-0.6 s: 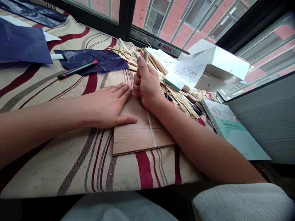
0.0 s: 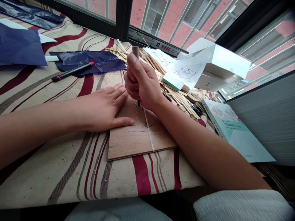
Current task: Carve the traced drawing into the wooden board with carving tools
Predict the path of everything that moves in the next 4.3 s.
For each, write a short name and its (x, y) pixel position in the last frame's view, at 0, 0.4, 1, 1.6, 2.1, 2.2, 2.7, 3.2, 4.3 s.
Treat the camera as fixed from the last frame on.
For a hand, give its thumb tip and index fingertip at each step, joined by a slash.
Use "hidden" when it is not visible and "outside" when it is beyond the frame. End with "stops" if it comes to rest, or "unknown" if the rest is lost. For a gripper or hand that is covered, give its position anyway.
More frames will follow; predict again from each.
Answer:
wooden-handled carving tool: (136, 53) (132, 54) (126, 55) (137, 53) (136, 54) (134, 54) (139, 52) (143, 60) (120, 60)
left hand: (136, 121)/(132, 98) (136, 120)/(132, 97) (138, 121)/(134, 96) (137, 120)/(129, 95) (138, 120)/(129, 95) (138, 120)/(130, 94) (138, 120)/(133, 94) (138, 119)/(131, 91) unknown
right hand: (131, 31)/(136, 77) (120, 36)/(133, 77) (110, 54)/(133, 84) (130, 39)/(138, 77) (127, 36)/(134, 76) (123, 38)/(131, 75) (129, 44)/(139, 81) (136, 45)/(141, 77) (106, 55)/(131, 87)

